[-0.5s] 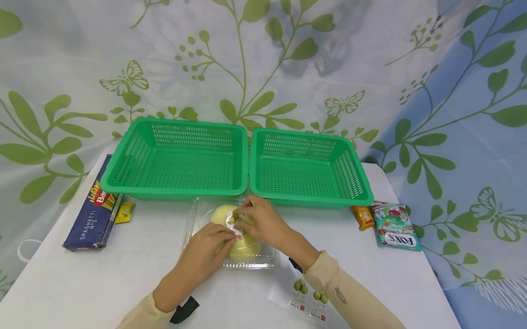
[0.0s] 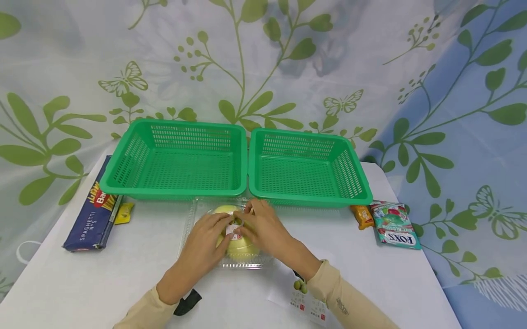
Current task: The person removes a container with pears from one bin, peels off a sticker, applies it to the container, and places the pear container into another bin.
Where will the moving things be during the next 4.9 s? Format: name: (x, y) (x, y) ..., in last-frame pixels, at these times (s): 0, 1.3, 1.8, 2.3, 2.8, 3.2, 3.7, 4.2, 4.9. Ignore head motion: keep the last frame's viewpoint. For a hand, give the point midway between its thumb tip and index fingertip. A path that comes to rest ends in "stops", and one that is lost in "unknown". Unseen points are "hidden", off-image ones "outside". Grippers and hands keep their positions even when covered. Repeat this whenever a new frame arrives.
left hand: (235, 228) (221, 233) (199, 223) (194, 223) (187, 222) stops
right hand: (237, 223) (253, 237) (273, 226) (280, 223) (279, 225) (279, 227) (278, 227) (278, 228) (284, 229)

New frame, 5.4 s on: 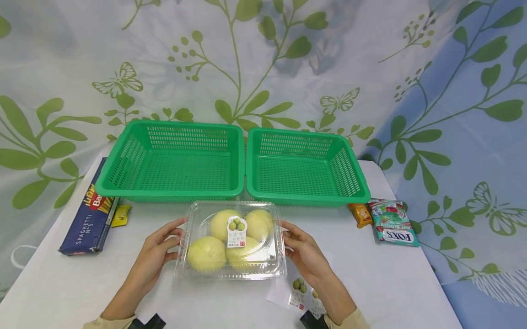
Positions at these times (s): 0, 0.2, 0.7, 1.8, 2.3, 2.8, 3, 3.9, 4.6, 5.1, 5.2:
clear plastic container of pears: (232, 239) (232, 239) (234, 239) (239, 229) (241, 223) (241, 217) (241, 216) (252, 206) (258, 198) (264, 190) (265, 189)
white pear label sticker: (236, 232) (236, 232) (239, 229) (243, 219) (245, 213) (245, 206) (246, 205) (255, 195) (262, 188) (267, 180) (269, 179)
left hand: (184, 227) (185, 227) (185, 229) (188, 214) (189, 210) (188, 207) (189, 205) (198, 194) (207, 187) (214, 179) (216, 178)
right hand: (284, 230) (285, 230) (289, 227) (297, 216) (300, 211) (302, 204) (302, 203) (309, 192) (315, 184) (321, 178) (321, 176)

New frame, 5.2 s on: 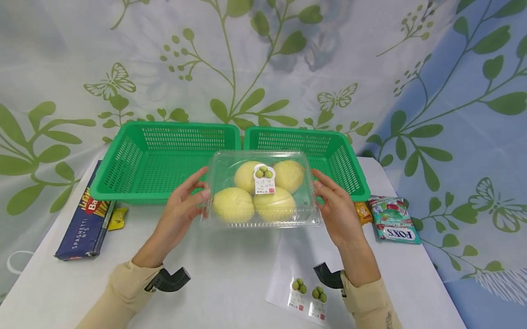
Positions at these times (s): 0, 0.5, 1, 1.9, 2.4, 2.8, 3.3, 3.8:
clear plastic container of pears: (260, 190) (268, 183) (274, 174) (290, 165) (292, 162) (294, 165) (294, 171) (291, 172)
white pear label sticker: (264, 179) (273, 173) (278, 164) (295, 155) (297, 154) (299, 157) (297, 165) (295, 166)
left hand: (210, 179) (220, 173) (229, 164) (252, 154) (261, 151) (266, 156) (277, 168) (276, 170)
right hand: (318, 176) (324, 170) (328, 163) (338, 154) (336, 154) (334, 160) (334, 165) (329, 168)

